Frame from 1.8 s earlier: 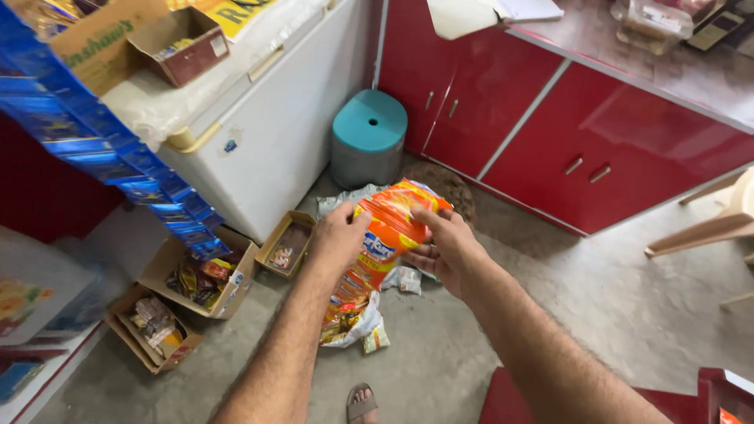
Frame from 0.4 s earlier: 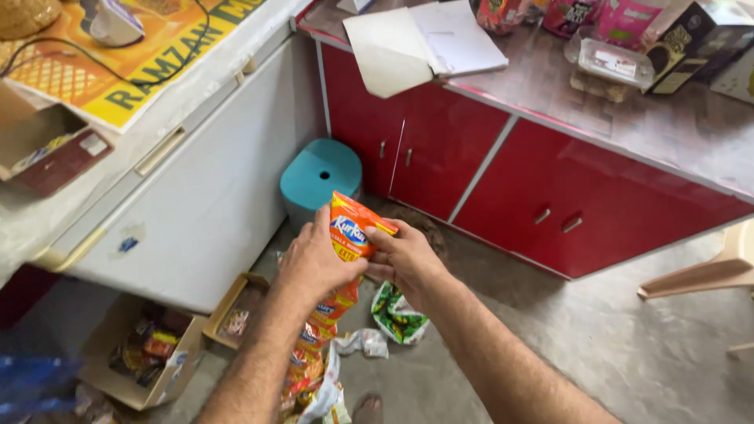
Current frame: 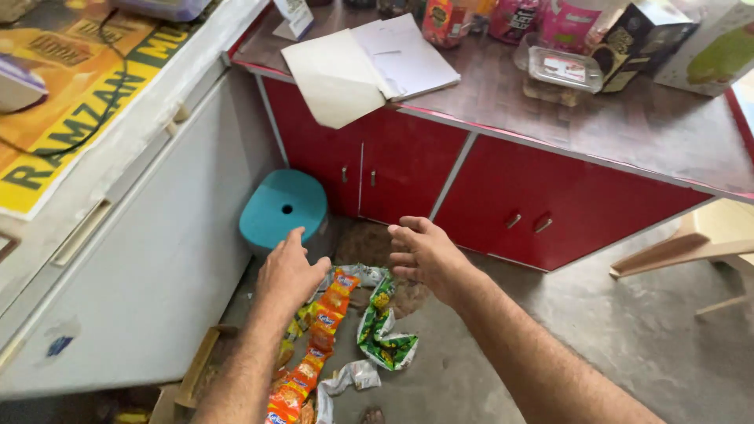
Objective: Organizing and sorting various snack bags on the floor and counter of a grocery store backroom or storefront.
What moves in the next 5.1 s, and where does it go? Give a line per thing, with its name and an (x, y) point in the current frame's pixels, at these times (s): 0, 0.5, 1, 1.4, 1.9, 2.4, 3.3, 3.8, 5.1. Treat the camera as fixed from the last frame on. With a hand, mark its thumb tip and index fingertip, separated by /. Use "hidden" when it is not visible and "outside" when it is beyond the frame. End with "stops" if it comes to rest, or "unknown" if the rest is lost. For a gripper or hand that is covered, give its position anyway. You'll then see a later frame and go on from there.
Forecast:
dark Choco Blitz carton: (636, 45) (636, 45) (636, 45) (636, 45) (636, 45) (636, 45) (636, 45) (613, 54) (611, 95)
left hand: (323, 259)/(293, 224) (417, 175)/(397, 165) (509, 114)/(487, 108) (518, 108)/(501, 86) (525, 105)/(513, 80) (538, 99)/(525, 75) (558, 105)/(543, 85) (551, 101)/(538, 83) (622, 118)/(593, 62)
right hand: (394, 228)/(403, 223) (492, 150)/(484, 159) (558, 95)/(551, 103) (548, 99)/(556, 90) (548, 95)/(569, 80) (563, 87)/(576, 73) (591, 81)/(631, 36) (591, 74)/(623, 39) (603, 76)/(631, 66)

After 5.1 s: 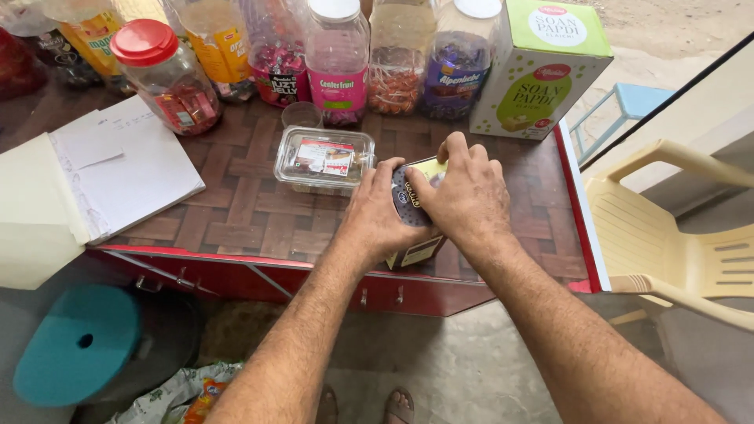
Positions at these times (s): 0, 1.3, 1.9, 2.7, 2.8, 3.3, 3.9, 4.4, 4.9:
dark Choco Blitz carton: (416, 212) (411, 254) (343, 293) (352, 367) (365, 365) (427, 381) (410, 361) (412, 349) (421, 342)
handful of dark wrapped chocolates: hidden hidden hidden hidden hidden hidden hidden (405, 359) (419, 344)
left hand: (443, 233)/(400, 154) (413, 239)/(393, 172) (308, 266)/(320, 261) (337, 340)/(335, 351) (356, 336)/(348, 352) (410, 353)/(410, 352) (401, 332)/(390, 345) (393, 317)/(386, 337) (397, 312)/(391, 320)
right hand: (411, 177)/(446, 156) (402, 212)/(409, 195) (328, 272)/(334, 265) (365, 363)/(366, 357) (385, 366)/(381, 355) (421, 366)/(416, 362) (417, 358)/(412, 354) (418, 346)/(415, 335) (428, 324)/(423, 317)

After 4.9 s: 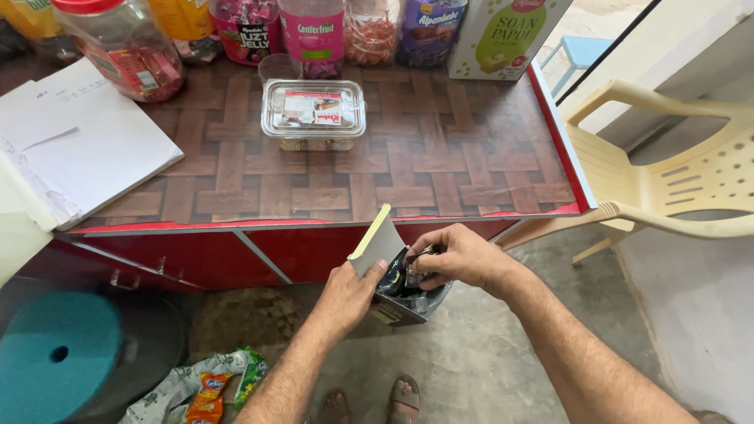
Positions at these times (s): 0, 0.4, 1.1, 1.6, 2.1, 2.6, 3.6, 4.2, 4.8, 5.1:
dark Choco Blitz carton: (406, 289) (406, 282) (405, 290) (401, 290) (397, 288) (396, 295) (382, 287) (386, 286) (368, 299) (354, 292)
handful of dark wrapped chocolates: (415, 269) (414, 253) (426, 208) (394, 188) stops
left hand: (380, 262)/(374, 274) (383, 254)/(378, 264) (383, 259)/(379, 267) (377, 259)/(376, 267) (375, 258)/(373, 269) (375, 259)/(372, 268) (362, 250)/(357, 268) (364, 250)/(359, 265) (349, 258)/(339, 227) (365, 299)/(350, 217)
right hand: (414, 266)/(407, 263) (418, 245)/(415, 248) (434, 199)/(431, 203) (440, 202)/(436, 183) (429, 207)/(428, 194) (417, 222)/(411, 190) (372, 245)/(379, 267) (399, 278)/(406, 242) (384, 315)/(375, 250) (370, 308)/(353, 245)

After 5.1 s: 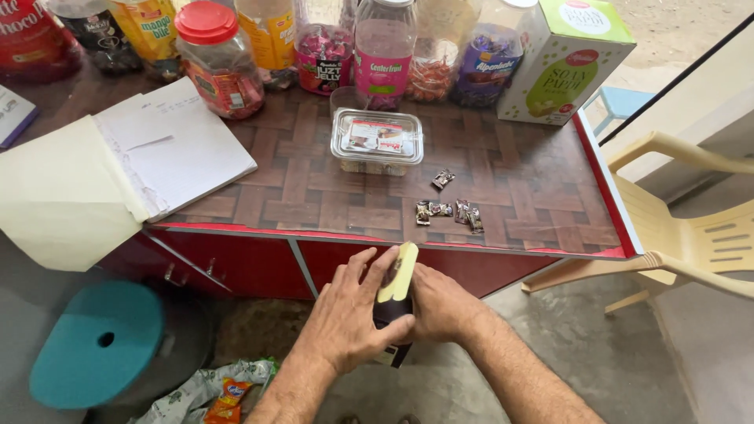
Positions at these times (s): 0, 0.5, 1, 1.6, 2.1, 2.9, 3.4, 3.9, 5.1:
dark Choco Blitz carton: (395, 312) (361, 276) (362, 251) (336, 188) (346, 170) (335, 182) stops
handful of dark wrapped chocolates: (449, 213) (449, 213) (449, 213) (449, 213) (449, 213) (447, 216) (444, 219) (455, 232) (460, 240)
left hand: (403, 320)/(394, 241) (369, 288)/(361, 232) (383, 269)/(360, 213) (353, 202)/(351, 164) (336, 200)/(350, 149) (403, 254)/(407, 237) (411, 246)/(419, 214) (438, 244)/(443, 231) (445, 243)/(434, 232)
right hand: (405, 331)/(391, 268) (367, 303)/(363, 247) (365, 261)/(376, 214) (349, 199)/(358, 143) (361, 228)/(364, 147) (470, 231)/(467, 215) (462, 245)/(456, 215) (453, 240)/(454, 229) (464, 242)/(463, 236)

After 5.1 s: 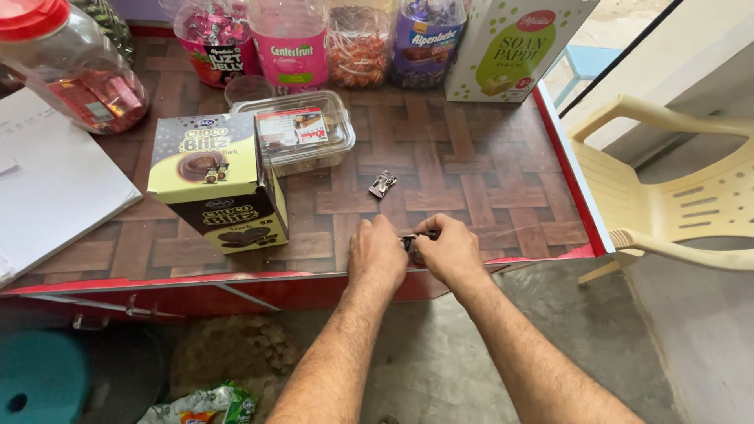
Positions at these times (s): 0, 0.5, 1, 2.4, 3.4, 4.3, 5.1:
handful of dark wrapped chocolates: (410, 243) (429, 228) hidden outside (505, 3) outside outside
left hand: (398, 244)/(385, 231) (408, 210)/(394, 214) (466, 149)/(436, 185) (506, 49)/(497, 42) (496, 50)/(470, 28) (454, 109)/(438, 88) (424, 205)/(409, 176)
right hand: (419, 240)/(419, 233) (429, 208)/(415, 210) (473, 177)/(449, 189) outside (483, 24)/outside (492, 75)/(515, 23) (458, 207)/(461, 156)

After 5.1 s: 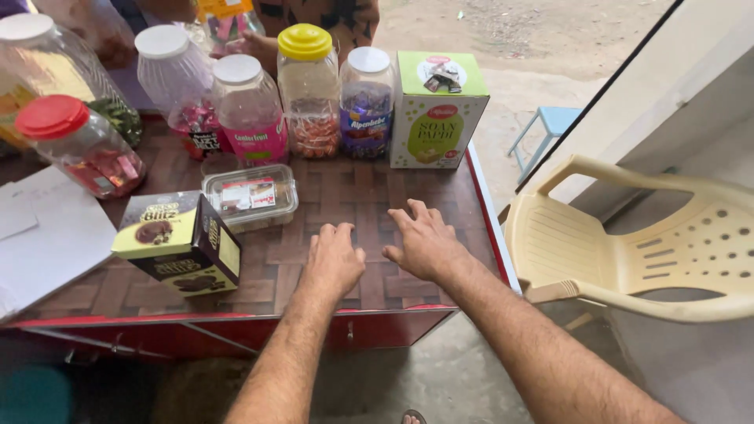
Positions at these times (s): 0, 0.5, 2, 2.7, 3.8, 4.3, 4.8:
left hand: (359, 250)/(349, 224) (319, 279)/(313, 247) (293, 218)/(291, 213) (300, 221)/(292, 210) (271, 205)/(285, 205) (260, 195)/(281, 198) (265, 192)/(285, 198)
right hand: (386, 253)/(393, 209) (338, 277)/(357, 227) (320, 223)/(356, 196) (317, 222)/(352, 200) (313, 210)/(347, 197) (328, 189)/(328, 198) (332, 175)/(312, 197)

